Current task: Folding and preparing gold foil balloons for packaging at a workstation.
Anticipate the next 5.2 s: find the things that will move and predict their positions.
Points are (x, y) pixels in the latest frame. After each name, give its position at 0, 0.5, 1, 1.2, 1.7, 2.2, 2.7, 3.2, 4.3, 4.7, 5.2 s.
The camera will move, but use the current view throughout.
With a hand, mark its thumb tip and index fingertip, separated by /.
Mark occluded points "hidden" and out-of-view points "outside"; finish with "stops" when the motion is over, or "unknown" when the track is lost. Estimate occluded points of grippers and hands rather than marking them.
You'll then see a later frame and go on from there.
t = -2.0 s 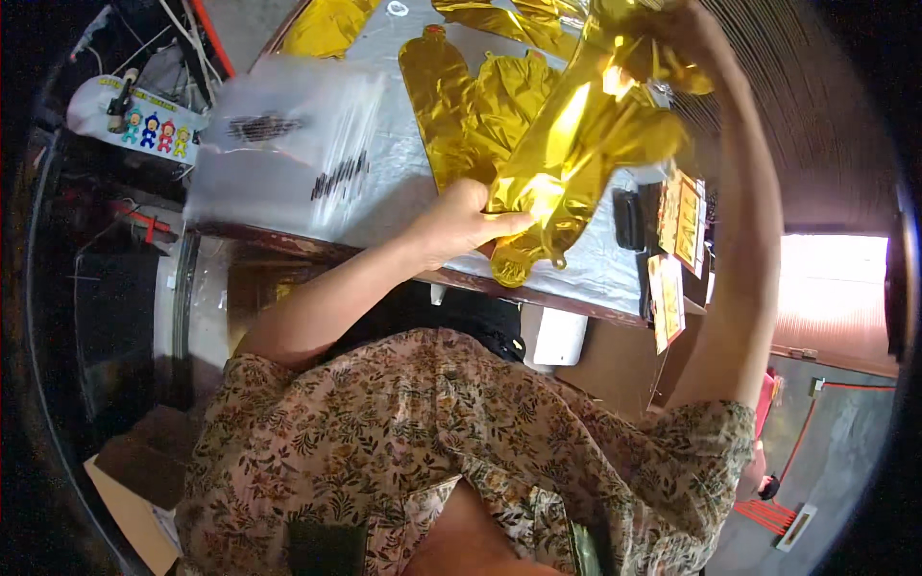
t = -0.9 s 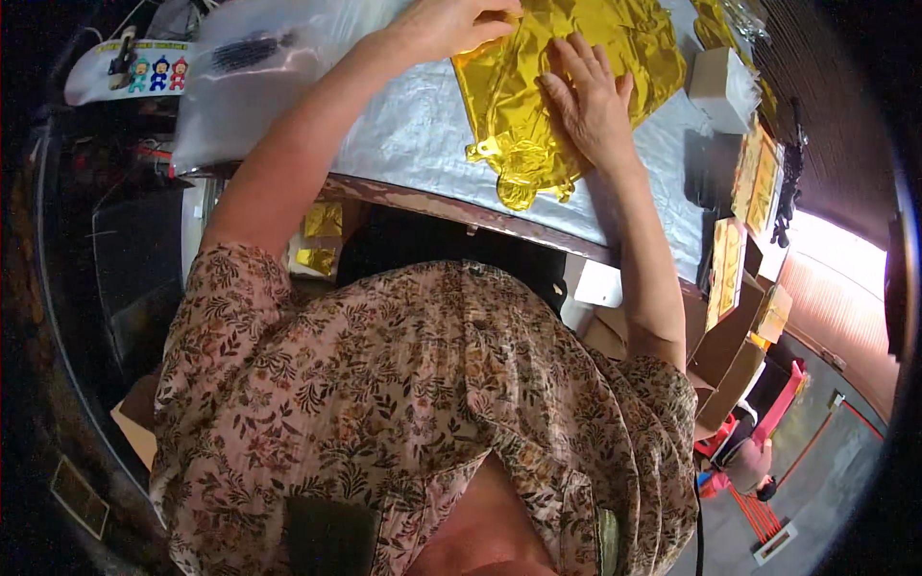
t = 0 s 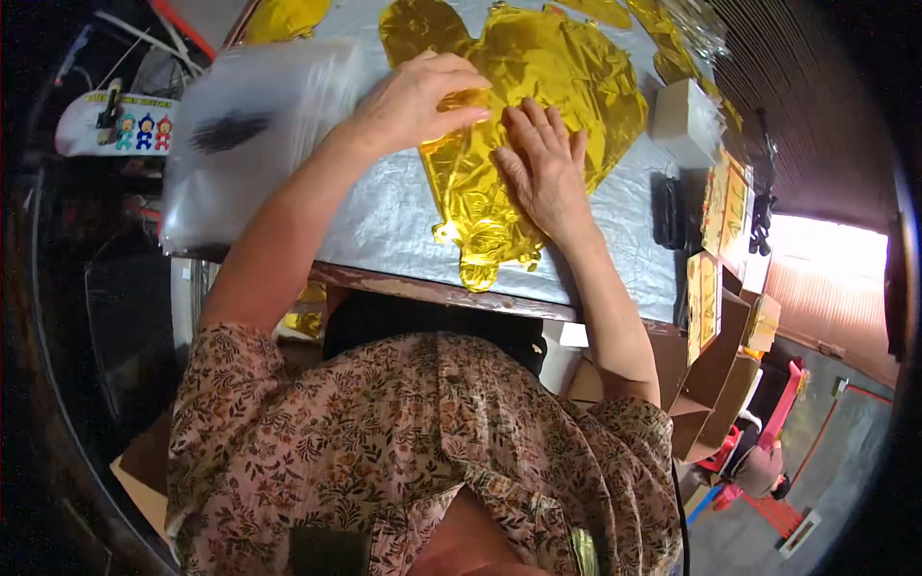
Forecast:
gold foil balloon: (516, 127) (516, 127) (513, 123) (511, 118) (509, 114) (513, 115) (511, 114) (518, 117) (529, 124) stops
left hand: (480, 115)/(483, 85) (475, 123)/(477, 90) (474, 123)/(479, 89) (473, 120)/(478, 88) (423, 101)/(412, 59) (414, 79)/(374, 70) (427, 81)/(386, 69) (432, 60)/(407, 60) (469, 62)/(484, 49) (477, 61)/(482, 44) (487, 74)/(488, 45)

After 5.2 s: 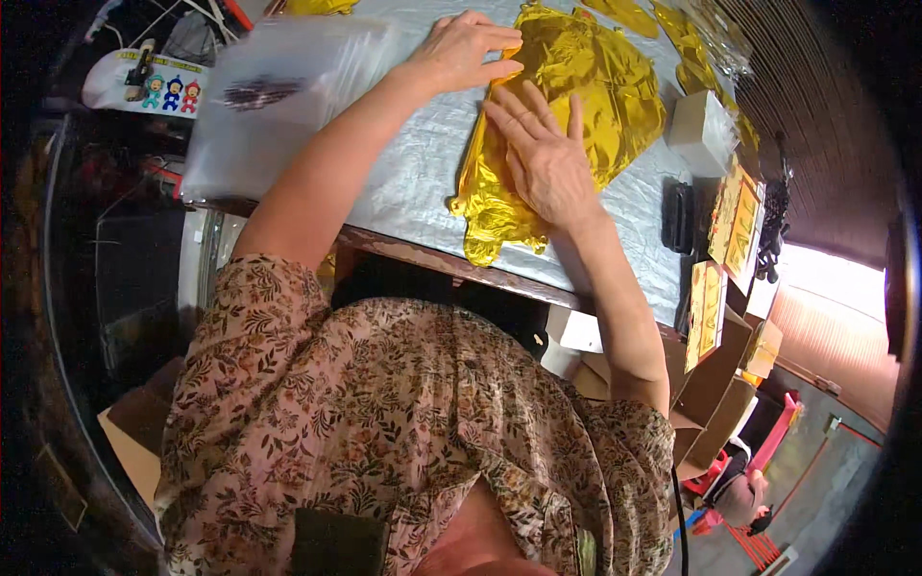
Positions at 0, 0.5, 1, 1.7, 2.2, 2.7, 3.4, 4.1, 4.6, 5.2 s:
left hand: (513, 67)/(517, 40) (517, 66)/(515, 42) (523, 91)/(517, 38) (527, 93)/(518, 43) (513, 95)/(518, 39) (510, 95)/(515, 37) (538, 31)/(544, 24) (566, 68)/(576, 54) (584, 97)/(586, 67) (581, 94)/(584, 62)
right hand: (513, 148)/(493, 101) (492, 160)/(486, 115) (506, 171)/(509, 121) (493, 191)/(494, 134) (498, 181)/(499, 133) (476, 195)/(473, 143) (482, 185)/(486, 136) (528, 153)/(532, 114) (618, 141)/(632, 121) (617, 138)/(631, 122)

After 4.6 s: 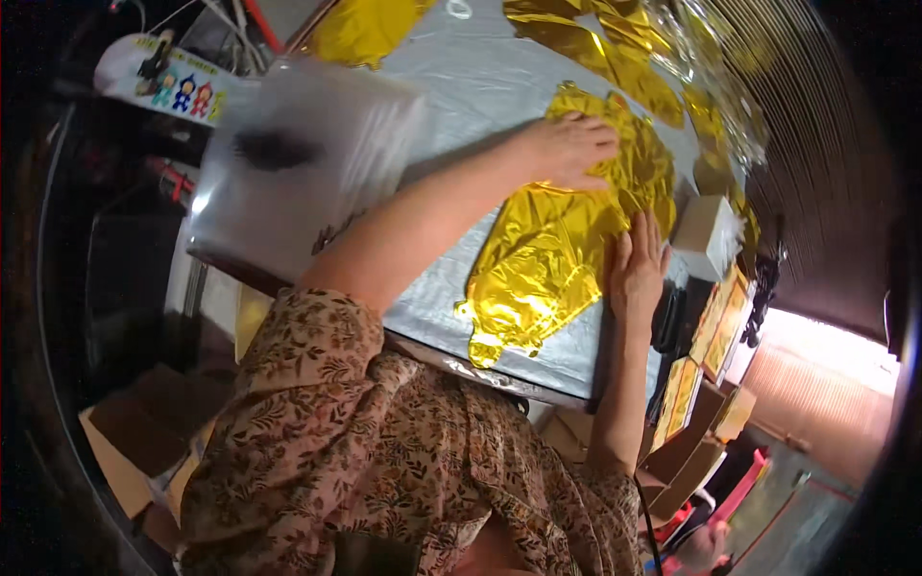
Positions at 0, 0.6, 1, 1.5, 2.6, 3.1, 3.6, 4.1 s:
gold foil balloon: (565, 213) (565, 218) (559, 222) (566, 226) (557, 222) (553, 222) stops
left hand: (601, 188)/(608, 154) (599, 183)/(607, 147) (595, 181)/(604, 142) (597, 182)/(606, 140) (593, 178)/(605, 142) (593, 179)/(608, 144) (594, 181)/(596, 144) (576, 175)/(588, 150)
right hand: (626, 237)/(642, 215) (625, 233)/(641, 215) (611, 230)/(643, 205) (480, 316)/(483, 255) (650, 168)/(672, 177) (655, 147)/(667, 148) (654, 166)/(657, 142) (584, 181)/(620, 160)

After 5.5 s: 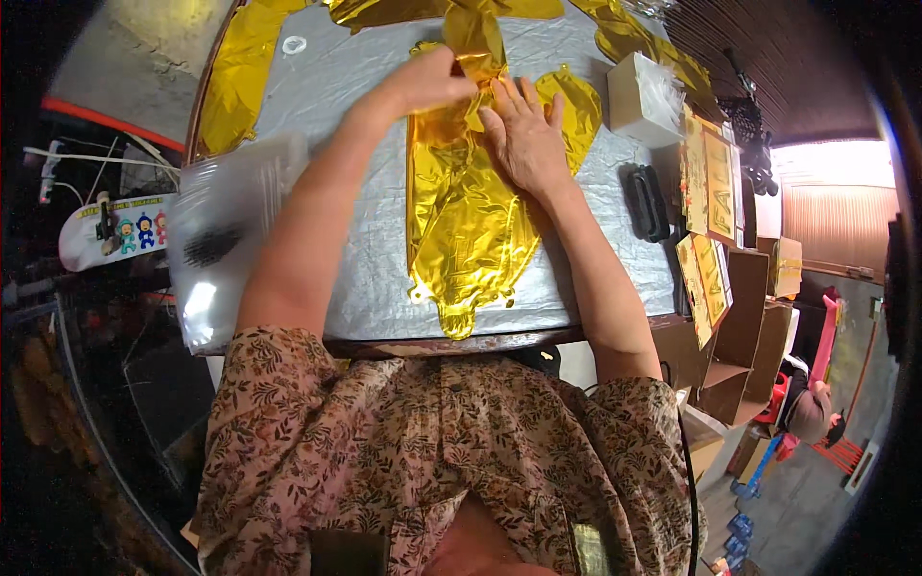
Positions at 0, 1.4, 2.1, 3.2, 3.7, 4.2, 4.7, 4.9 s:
left hand: (471, 91)/(467, 74) (503, 65)/(502, 41) (506, 65)/(502, 43) (500, 82)/(506, 72) (509, 82)/(513, 72) (503, 88)/(507, 68) stops
right hand: (483, 115)/(497, 81) (480, 127)/(495, 82) (487, 130)/(502, 91) (479, 133)/(489, 96) (442, 297)/(409, 246) (440, 264)/(420, 204) (445, 305)/(416, 258) (496, 219)/(494, 189)

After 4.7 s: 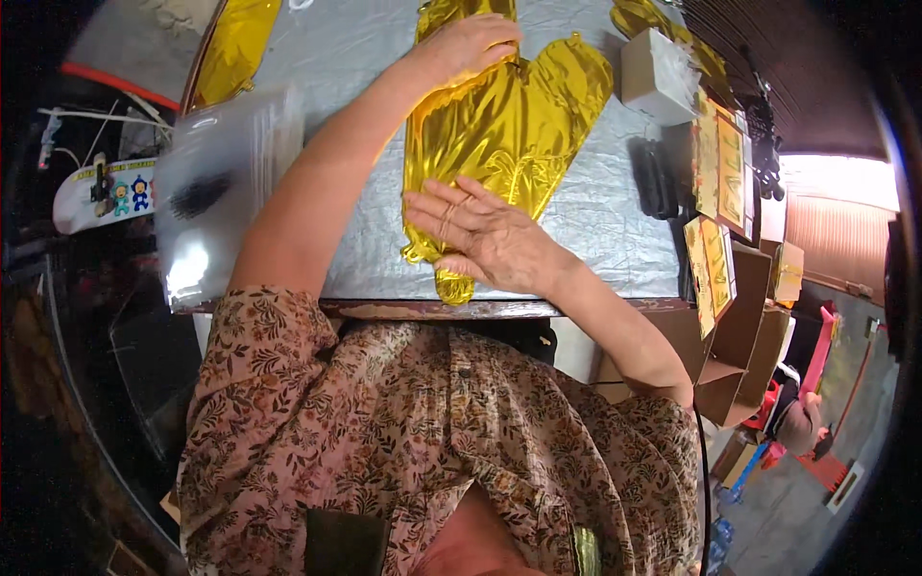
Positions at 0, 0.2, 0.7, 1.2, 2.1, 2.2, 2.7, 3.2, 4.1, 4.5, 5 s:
gold foil balloon: (484, 132) (479, 140) (485, 140) (496, 137) (483, 137) (478, 138) (471, 136) (467, 136) (461, 140) (459, 144) (462, 128)
left hand: (510, 50)/(518, 37) (509, 53)/(517, 39) (513, 53)/(523, 37) (517, 54)/(523, 40) (501, 50)/(506, 37) (501, 53)/(504, 40) (506, 53)/(518, 35) (493, 45)/(501, 36) (511, 55)/(513, 49) (515, 59)/(508, 45) (498, 8)/(500, 5)
right hand: (439, 269)/(411, 216) (499, 179)/(499, 150) (577, 104)/(600, 112) (593, 101)/(608, 103) (570, 92)/(583, 65) (536, 102)/(550, 69) (479, 103)/(517, 68) (464, 106)/(509, 68) (459, 106)/(505, 64) (452, 106)/(493, 65) (444, 97)/(490, 60)

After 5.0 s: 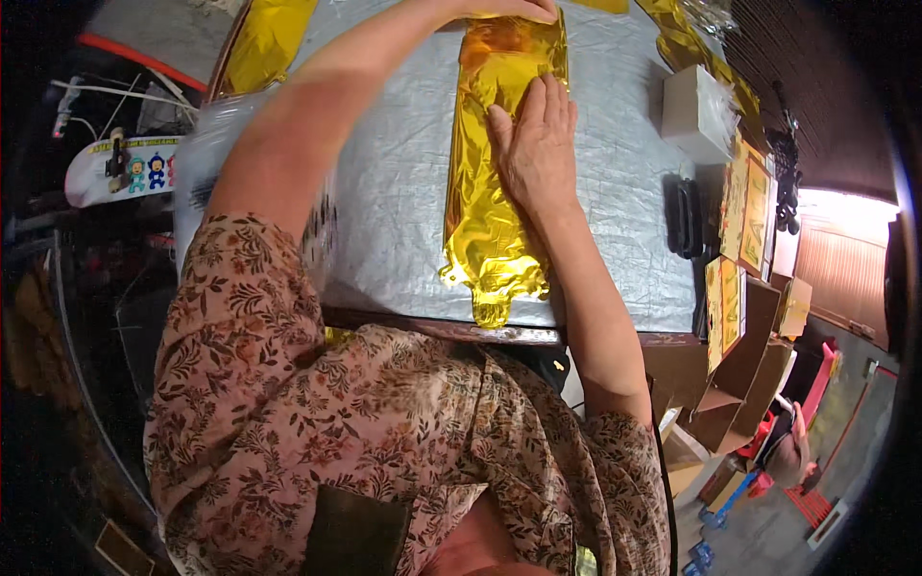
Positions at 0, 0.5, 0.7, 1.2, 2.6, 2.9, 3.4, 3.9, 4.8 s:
gold foil balloon: (504, 144) (509, 151) (507, 154) (504, 155) (509, 166) (514, 159) (517, 172) (515, 170) (505, 150)
left hand: (553, 26)/(554, 22) (572, 72)/(568, 57) (570, 82)/(565, 59) (570, 80)/(560, 54) (569, 80)/(563, 61) (572, 83)/(567, 61) (577, 85)/(571, 63) (576, 83)/(568, 63) (431, 108)/(445, 89)
right hand: (491, 111)/(540, 78) (496, 112)/(542, 79) (492, 114)/(540, 78) (482, 117)/(529, 76) (464, 209)/(493, 147) (507, 265)/(489, 225) (470, 176)/(453, 127) (601, 127)/(573, 104) (584, 144)/(561, 120)

